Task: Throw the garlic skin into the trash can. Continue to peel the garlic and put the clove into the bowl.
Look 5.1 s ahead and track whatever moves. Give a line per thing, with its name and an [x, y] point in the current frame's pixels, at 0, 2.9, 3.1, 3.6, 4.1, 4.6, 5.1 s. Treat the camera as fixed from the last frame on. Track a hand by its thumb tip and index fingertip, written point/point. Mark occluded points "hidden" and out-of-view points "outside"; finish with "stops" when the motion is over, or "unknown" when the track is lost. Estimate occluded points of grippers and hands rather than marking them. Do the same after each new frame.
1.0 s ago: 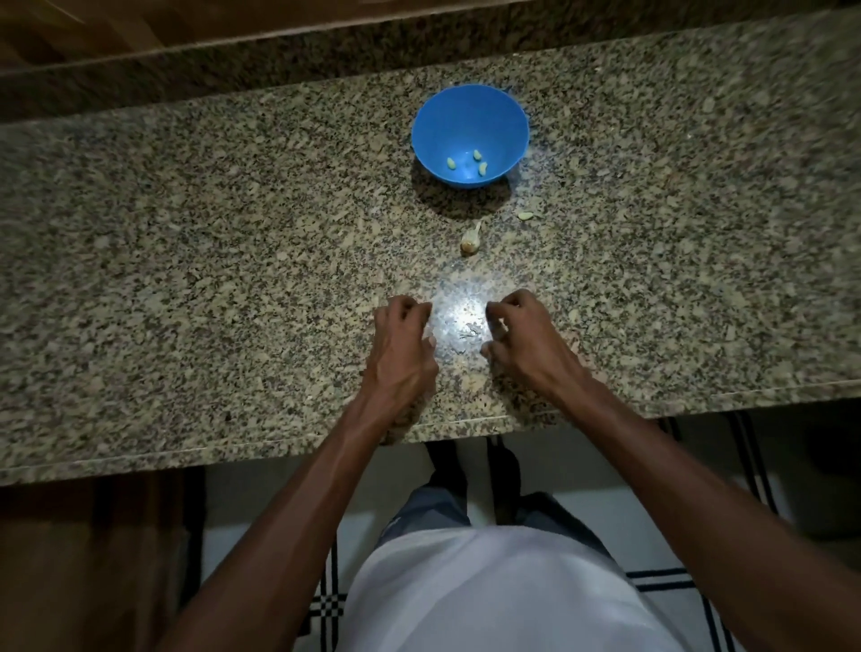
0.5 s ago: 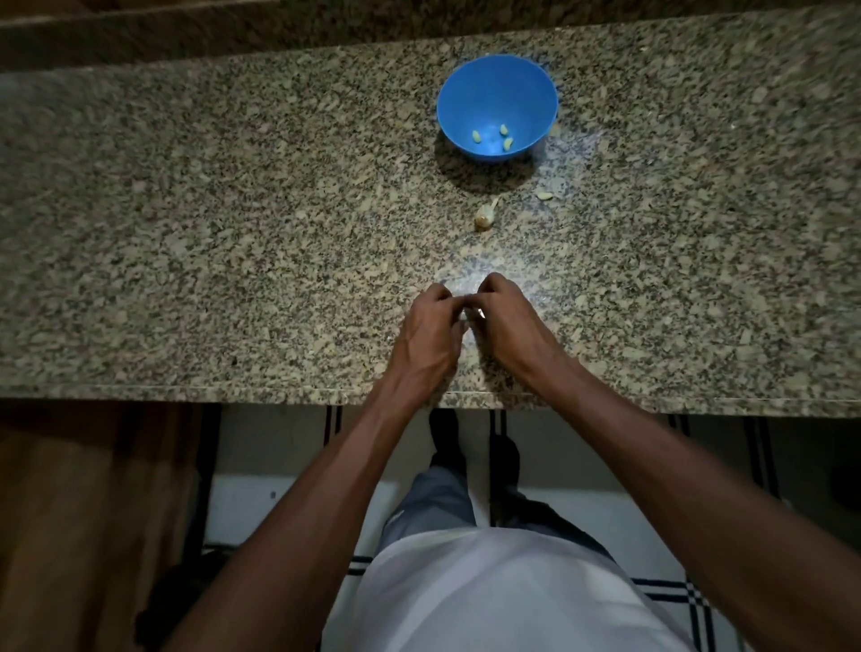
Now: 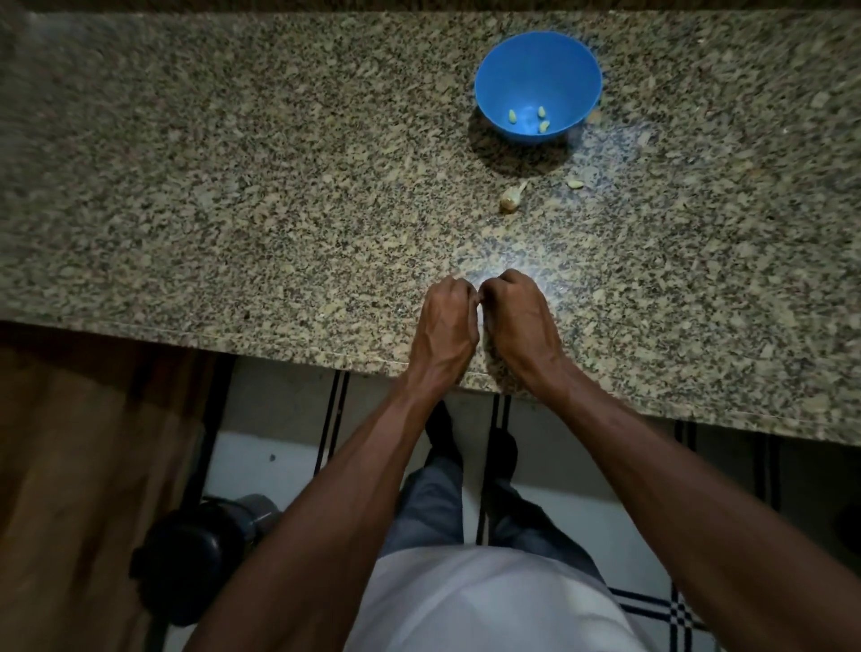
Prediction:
left hand: [466, 292]/[469, 302] [159, 596]/[167, 585] [150, 586]/[163, 572] [69, 557]/[84, 548] [121, 350]/[130, 347] [444, 235]/[443, 231] [465, 221]/[465, 208]
right hand: [498, 303]/[495, 317] [163, 578]/[168, 562] [167, 579]/[180, 563] [73, 515]/[94, 502] [189, 329]/[218, 305] [572, 254]/[574, 247] [583, 197]/[572, 189]

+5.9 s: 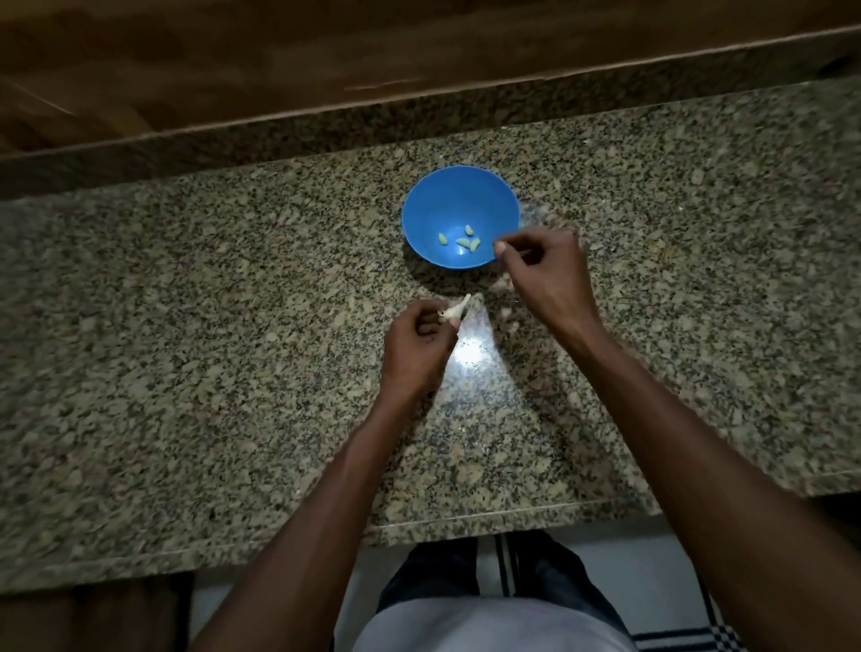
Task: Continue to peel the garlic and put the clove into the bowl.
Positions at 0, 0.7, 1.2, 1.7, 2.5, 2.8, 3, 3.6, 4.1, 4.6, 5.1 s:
garlic bulb: [455, 312] [484, 341] [468, 359] [456, 360] [464, 366] [459, 362] [458, 362] [469, 355] [467, 356] [462, 359] [451, 352]
left hand: [453, 321]/[445, 311] [484, 352]/[472, 338] [452, 358]/[454, 354] [446, 366]/[442, 357] [454, 375]/[452, 366] [459, 375]/[451, 365] [455, 379]/[449, 365] [465, 363]/[456, 352] [475, 362]/[452, 356] [467, 365]/[449, 361] [437, 377]/[431, 363]
right hand: [499, 246]/[496, 243] [489, 349]/[475, 339] [475, 362]/[464, 352] [464, 367]/[454, 355] [459, 376]/[466, 360] [465, 369]/[466, 348] [466, 369]/[467, 348] [474, 363]/[468, 350] [472, 369]/[467, 358] [465, 374]/[463, 363] [462, 355]/[455, 343]

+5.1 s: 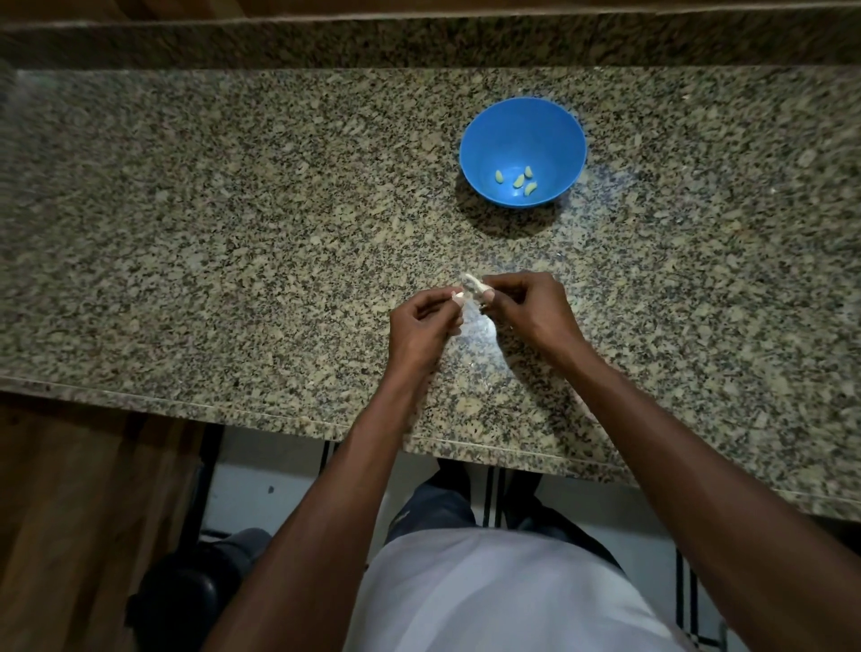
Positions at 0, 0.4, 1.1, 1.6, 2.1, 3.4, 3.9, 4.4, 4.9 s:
garlic clove: [459, 297] [468, 310] [490, 314] hidden hidden [488, 317] [489, 318] [494, 314] [493, 323]
left hand: [458, 307]/[456, 294] [467, 318]/[461, 309] [483, 312]/[482, 308] [462, 325]/[465, 313] [465, 324]/[464, 314] [485, 320]/[480, 319] [483, 326]/[487, 326] [486, 317]/[482, 311] [485, 326]/[486, 323]
right hand: [488, 293]/[484, 281] [477, 307]/[474, 297] [496, 322]/[496, 316] [508, 320]/[503, 322] [499, 310]/[498, 328] [499, 314]/[495, 314] [501, 317]/[498, 315] [502, 314]/[503, 317] [502, 323]/[502, 327]

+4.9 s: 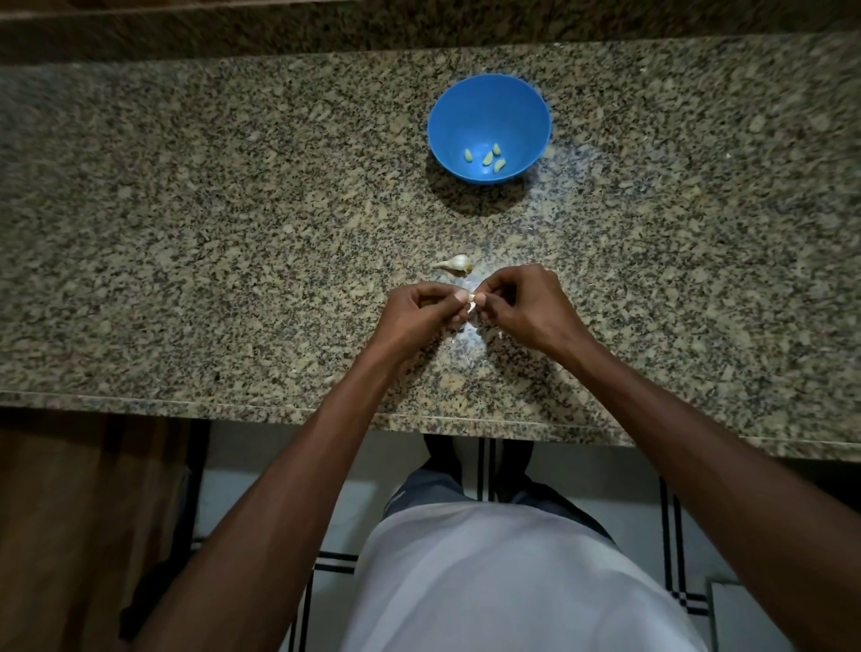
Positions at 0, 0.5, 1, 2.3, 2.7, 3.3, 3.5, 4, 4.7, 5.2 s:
left hand: [463, 301]/[464, 299] [452, 300]/[461, 297] [453, 296]/[450, 289] [469, 305]/[462, 302] [466, 300]/[464, 298] [467, 299]/[456, 292] [462, 293]/[455, 279] [463, 301]/[454, 294] [457, 298]/[454, 301] [453, 301]/[451, 301]
right hand: [479, 296]/[480, 300] [472, 307]/[479, 312] [469, 292]/[470, 292] [478, 307]/[476, 301] [482, 304]/[476, 296] [476, 305]/[478, 293] [477, 301]/[471, 292] [474, 303]/[473, 296] [468, 298]/[463, 293] [469, 297]/[462, 293]

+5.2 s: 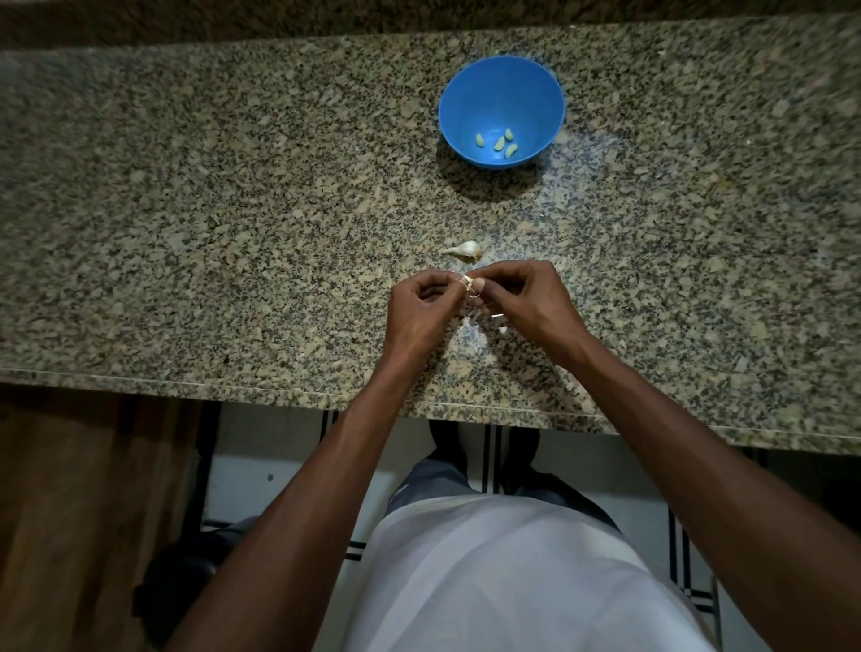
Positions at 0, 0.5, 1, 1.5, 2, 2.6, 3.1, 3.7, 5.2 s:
garlic clove: [468, 282] [475, 285] [474, 294] [479, 286] [477, 291] [470, 289] [479, 294] [542, 240] [550, 217]
left hand: [462, 286]/[460, 287] [473, 289]/[467, 282] [463, 298]/[465, 292] [461, 289]/[457, 282] [478, 298]/[470, 292] [466, 297]/[461, 289] [454, 297]/[463, 286] [448, 293]/[446, 291] [456, 335]/[445, 287]
right hand: [478, 282]/[471, 278] [486, 282]/[478, 292] [483, 291]/[476, 305] [486, 290]/[481, 287] [483, 293]/[488, 263] [480, 293]/[488, 257] [477, 301]/[479, 299] [548, 238]/[547, 236] [495, 313]/[491, 297]

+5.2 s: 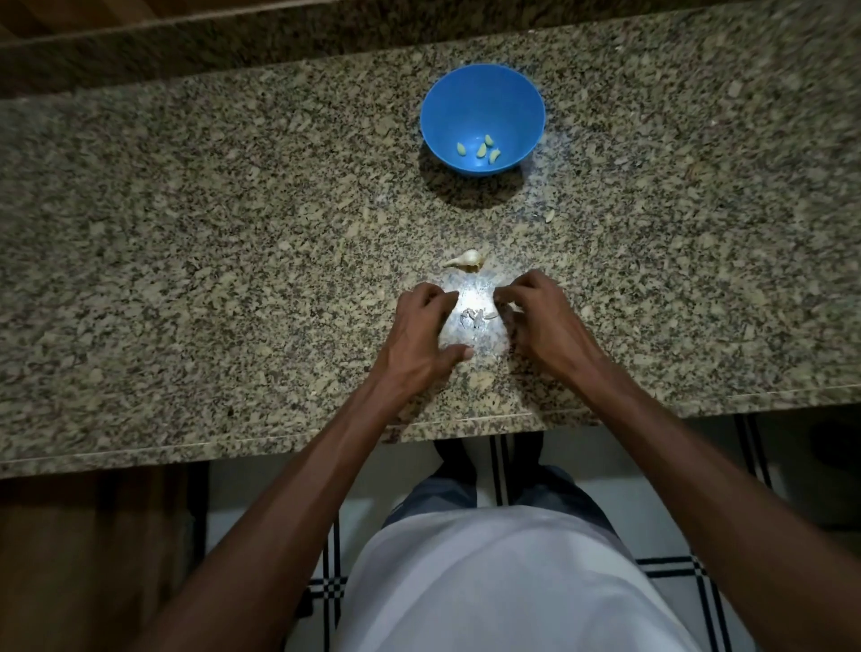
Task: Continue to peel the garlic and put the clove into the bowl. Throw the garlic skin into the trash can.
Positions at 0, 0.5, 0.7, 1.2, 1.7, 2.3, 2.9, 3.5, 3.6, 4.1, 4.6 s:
garlic skin scraps: [476, 317] [476, 317] [476, 317] [473, 313] [405, 327] outside outside outside outside hidden hidden
left hand: [473, 347]/[453, 300] [468, 323]/[456, 296] [474, 331]/[465, 304] [461, 310]/[468, 316] [396, 325]/[393, 325] outside outside outside outside outside outside
right hand: [508, 319]/[500, 303] [520, 308]/[510, 299] [504, 324]/[501, 330] [488, 317]/[481, 323] [431, 304]/[431, 317] outside outside outside outside outside outside

